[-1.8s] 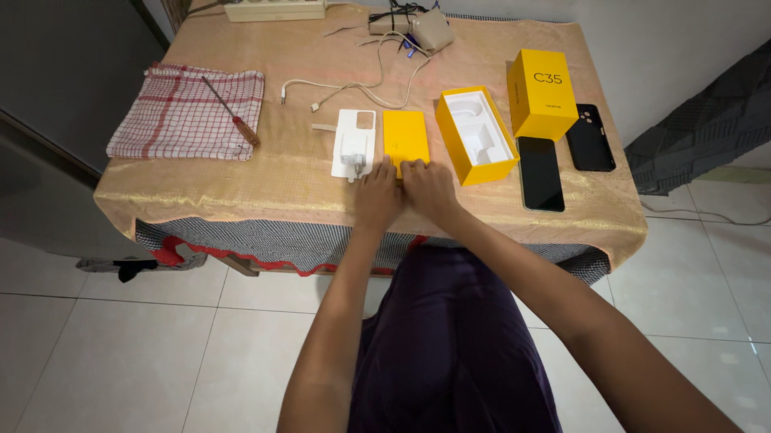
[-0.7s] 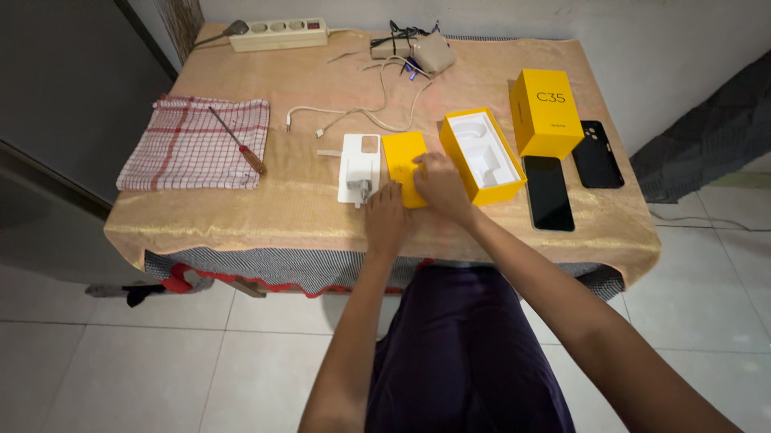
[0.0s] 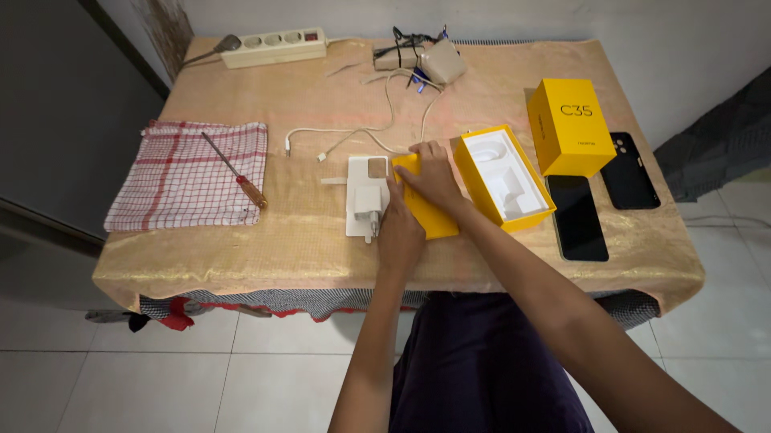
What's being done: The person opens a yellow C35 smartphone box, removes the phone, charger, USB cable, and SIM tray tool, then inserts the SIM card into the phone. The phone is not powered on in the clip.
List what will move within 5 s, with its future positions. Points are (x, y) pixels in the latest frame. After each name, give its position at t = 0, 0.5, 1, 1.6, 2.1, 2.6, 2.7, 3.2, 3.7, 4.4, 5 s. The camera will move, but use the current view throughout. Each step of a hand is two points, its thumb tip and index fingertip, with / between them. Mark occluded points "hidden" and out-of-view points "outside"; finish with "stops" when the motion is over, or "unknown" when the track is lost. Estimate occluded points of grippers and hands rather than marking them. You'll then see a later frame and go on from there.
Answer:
left hand: (409, 216)/(386, 176) (409, 215)/(388, 177) (410, 210)/(400, 183) (430, 217)/(408, 191) (413, 208)/(408, 193) (410, 221)/(407, 203) (412, 229)/(409, 215) (424, 242)/(421, 228) (423, 246)/(425, 228) (422, 245)/(424, 229) (428, 243)/(420, 229)
right hand: (399, 170)/(412, 151) (407, 167)/(416, 152) (415, 157)/(414, 152) (440, 155)/(449, 154) (473, 190)/(470, 170) (455, 217)/(451, 214) (451, 220)/(443, 214) (446, 229)/(437, 229) (432, 225)/(430, 224) (432, 234)/(431, 218) (425, 220)/(428, 219)

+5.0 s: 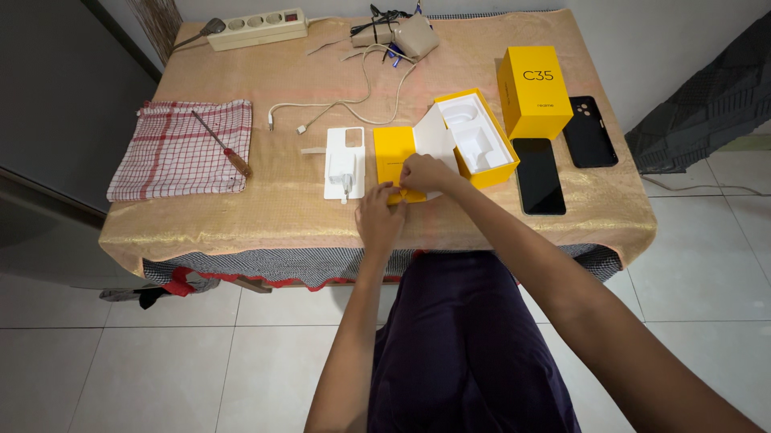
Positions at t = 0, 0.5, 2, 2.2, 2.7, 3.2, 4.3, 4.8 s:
small metal SIM ejector pin: hidden hidden (445, 150) (472, 158) (515, 169) (547, 160) (569, 170) (572, 164)
left hand: (404, 203)/(397, 190) (404, 203)/(395, 191) (434, 155)/(437, 153) (461, 153)/(463, 152) (501, 168)/(503, 169) (534, 159)/(536, 162) (542, 176)/(528, 161) (544, 173)/(529, 153)
right hand: (404, 184)/(407, 184) (404, 181)/(410, 178) (456, 150)/(450, 151) (482, 158)/(476, 158) (531, 172)/(524, 171) (565, 162)/(556, 159) (576, 170)/(576, 169) (581, 161)/(577, 165)

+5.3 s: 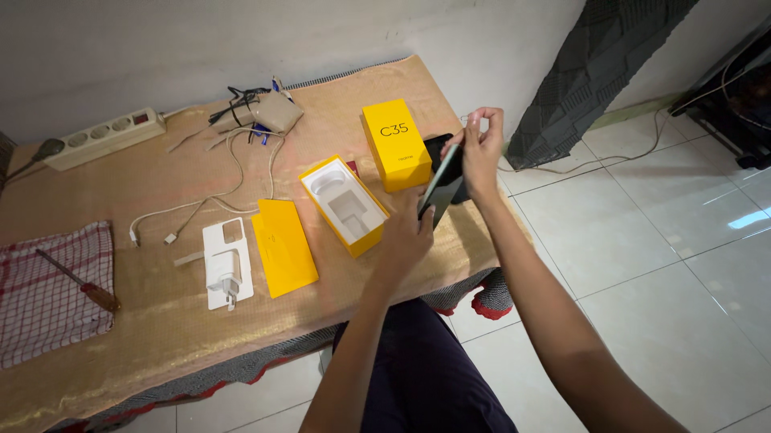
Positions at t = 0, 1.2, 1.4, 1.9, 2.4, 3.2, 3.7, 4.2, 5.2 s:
smartphone with black screen: (442, 185) (413, 184) (403, 174) (408, 158) (410, 151) (410, 150) (409, 144) (405, 144) (412, 197)
left hand: (434, 207)/(427, 188) (402, 185)/(407, 167) (383, 168)/(406, 153) (399, 155)/(405, 139) (406, 145)/(410, 125) (404, 144)/(408, 125) (405, 138)/(404, 121) (403, 137)/(401, 122) (409, 192)/(407, 181)
right hand: (473, 116)/(473, 120) (497, 151)/(495, 154) (483, 160)/(478, 163) (483, 158)/(475, 163) (485, 160)/(478, 162) (485, 161)/(483, 162) (481, 163)/(481, 165) (474, 161)/(473, 167) (483, 221)/(484, 224)

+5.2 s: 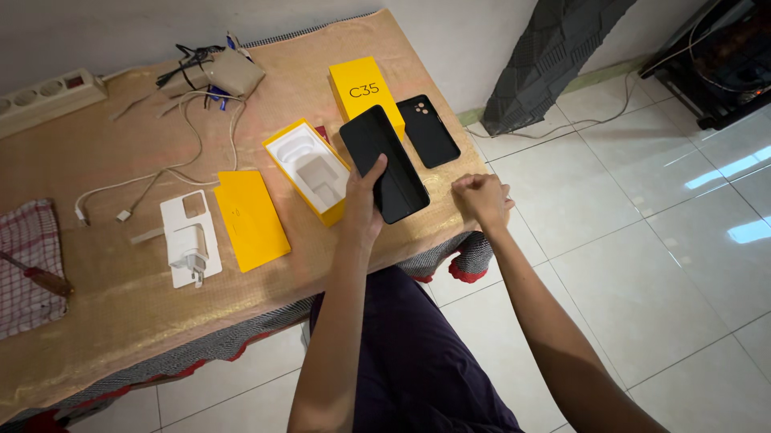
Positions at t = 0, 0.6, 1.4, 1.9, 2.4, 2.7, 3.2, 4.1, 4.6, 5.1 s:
smartphone with black screen: (384, 164) (393, 161) (400, 152) (400, 150) (403, 152) (404, 154) (406, 155) (402, 155) (401, 159) (402, 178)
small black SIM tray: hidden hidden hidden (439, 176) (444, 179) (446, 177) (446, 178) (445, 177) (450, 174) (444, 152)
left hand: (381, 158)/(379, 147) (393, 154)/(389, 143) (402, 144)/(393, 133) (402, 143)/(395, 134) (405, 143)/(398, 135) (405, 145)/(397, 135) (406, 146)/(401, 138) (403, 146)/(396, 139) (400, 150)/(395, 143) (397, 168)/(390, 167)
right hand: (458, 189)/(460, 192) (450, 182)/(446, 183) (444, 182)/(446, 185) (447, 176)/(443, 178) (454, 174)/(450, 177) (456, 172)/(452, 177) (457, 174)/(452, 176) (457, 171)/(451, 174) (466, 169)/(459, 170) (458, 147)/(454, 150)

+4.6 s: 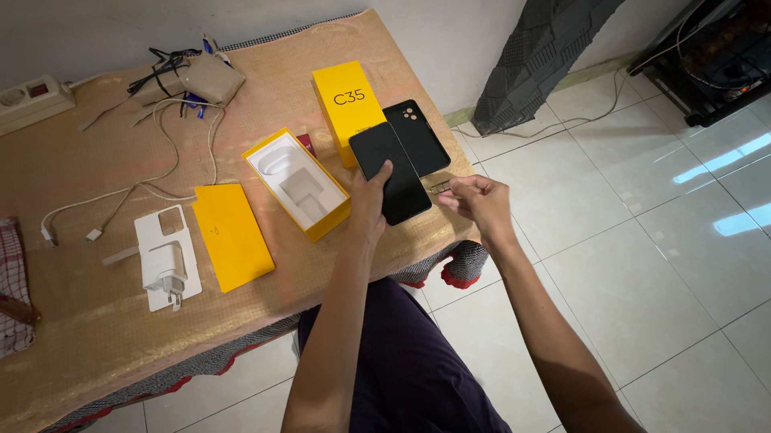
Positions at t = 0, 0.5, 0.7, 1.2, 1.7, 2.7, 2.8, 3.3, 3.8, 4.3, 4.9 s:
open yellow box with white insert: (298, 184) (298, 184) (298, 184) (298, 184) (298, 184) (287, 190) (285, 192) (276, 202) (260, 210) stops
smartphone with black screen: (390, 173) (391, 191) (391, 196) (396, 195) (396, 196) (403, 198) stops
small black SIM tray: (441, 186) (434, 165) (413, 137) (379, 128) stops
left hand: (389, 162)/(384, 154) (386, 180)/(379, 178) (383, 185)/(374, 186) (394, 194)/(382, 188) (395, 187)/(374, 182) (363, 192)/(355, 176) (355, 205)/(356, 193) (260, 208)/(253, 203) (238, 224)/(236, 216) (248, 163)/(224, 152) (283, 143)/(279, 146)
right hand: (457, 182)/(450, 182) (448, 160)/(445, 162) (425, 134)/(422, 137) (391, 123)/(391, 126) (389, 127)/(396, 130) (316, 181)/(324, 175) (309, 185)/(318, 178) (307, 202)/(306, 191) (286, 214)/(290, 198) (313, 148)/(312, 149) (320, 144)/(325, 141)

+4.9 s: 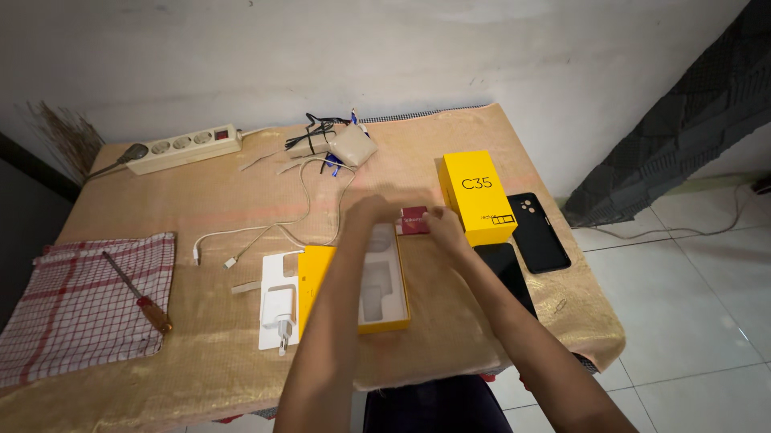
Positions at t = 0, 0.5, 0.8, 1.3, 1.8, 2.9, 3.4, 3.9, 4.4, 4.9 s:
red SIM card packet: (411, 220) (412, 217) (417, 201) (455, 237) (481, 292) (489, 294) (487, 290) (456, 292) (451, 299) (449, 303)
left hand: (394, 208)/(387, 210) (393, 209)/(389, 209) (392, 190)/(390, 188) (428, 232)/(438, 231) (450, 289)/(460, 285) (466, 309)/(462, 268) (466, 298)/(461, 268) (430, 295)/(447, 283) (425, 298)/(443, 289) (426, 299)/(446, 290)
right hand: (426, 215)/(429, 211) (418, 220)/(416, 214) (429, 200)/(424, 196) (478, 238)/(468, 232) (525, 303)/(517, 299) (531, 286)/(522, 292) (512, 284)/(492, 280) (488, 333)/(488, 311) (493, 346)/(493, 334) (492, 360)/(488, 346)

